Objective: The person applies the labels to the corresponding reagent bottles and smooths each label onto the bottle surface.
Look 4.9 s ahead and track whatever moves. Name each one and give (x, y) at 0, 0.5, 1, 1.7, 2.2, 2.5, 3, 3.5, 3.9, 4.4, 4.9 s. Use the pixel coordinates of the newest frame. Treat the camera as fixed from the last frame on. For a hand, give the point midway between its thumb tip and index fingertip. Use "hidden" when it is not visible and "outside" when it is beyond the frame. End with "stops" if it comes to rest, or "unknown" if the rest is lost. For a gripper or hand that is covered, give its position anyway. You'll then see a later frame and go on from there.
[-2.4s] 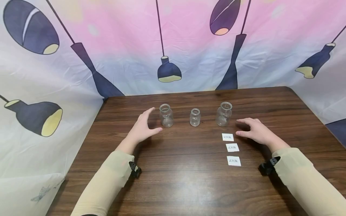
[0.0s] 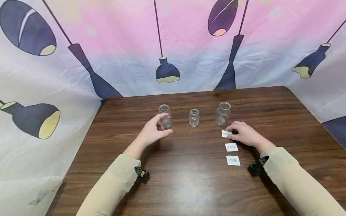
white printed adhesive label: (226, 134) (225, 134) (220, 132) (206, 127) (198, 125) (194, 126) (191, 126) (190, 127) (189, 127) (188, 128) hidden
left hand: (166, 123) (170, 123) (174, 125) (179, 127) (184, 127) (185, 127) (184, 127) (183, 127) (182, 129) stops
right hand: (223, 134) (222, 134) (218, 132) (204, 128) (195, 126) (192, 126) (188, 127) (187, 127) (186, 128) (184, 129) (184, 129)

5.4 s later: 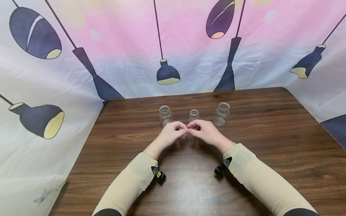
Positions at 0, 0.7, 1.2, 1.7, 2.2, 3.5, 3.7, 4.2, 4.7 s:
left hand: (183, 130) (182, 129) (181, 129) (181, 129) (181, 129) (182, 130) (181, 131) (177, 130) (174, 131)
right hand: (183, 129) (183, 129) (182, 129) (182, 129) (182, 129) (184, 130) (184, 131) (188, 129) (191, 128)

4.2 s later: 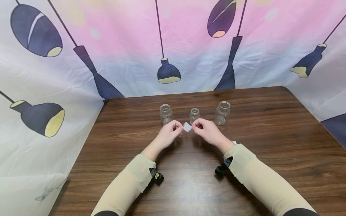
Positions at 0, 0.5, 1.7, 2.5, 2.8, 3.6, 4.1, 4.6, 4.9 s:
pale gray label backing paper: hidden (184, 126) (174, 130) (158, 135) (154, 134) (145, 139) stops
left hand: (178, 129) (175, 129) (165, 134) (149, 138) (144, 138) (137, 136) (143, 133) (155, 131) (161, 131)

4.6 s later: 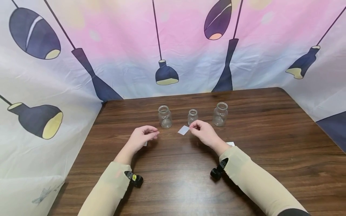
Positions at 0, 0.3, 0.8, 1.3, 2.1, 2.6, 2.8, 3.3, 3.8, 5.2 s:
white printed adhesive label: (184, 130) (182, 130) (181, 128) (180, 129) (176, 130) (174, 131) (174, 131) (172, 130) stops
left hand: (153, 133) (159, 132) (168, 132) (169, 130) (170, 128) (169, 129) (169, 129) (167, 128) (167, 129) (162, 131)
right hand: (186, 129) (184, 129) (182, 129) (180, 131) (174, 133) (173, 134) (172, 134) (172, 132) (172, 130) (171, 127)

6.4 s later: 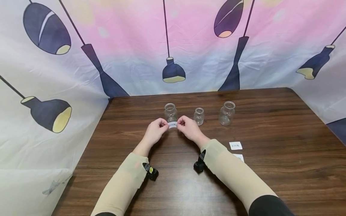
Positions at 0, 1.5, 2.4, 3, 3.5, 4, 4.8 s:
left hand: (163, 126) (161, 121) (163, 113) stops
right hand: (173, 125) (172, 121) (171, 112) (169, 113) stops

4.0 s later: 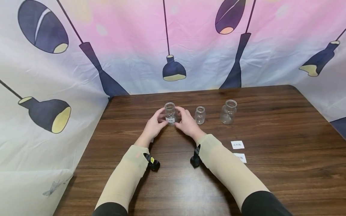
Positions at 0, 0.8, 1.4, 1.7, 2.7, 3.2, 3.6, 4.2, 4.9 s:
left hand: (162, 114) (162, 114) (161, 114) (161, 115) (157, 109) (158, 108) (158, 111) (163, 112) (175, 120)
right hand: (171, 115) (171, 115) (171, 114) (172, 115) (174, 111) (173, 113) (175, 114) (182, 116) (193, 118)

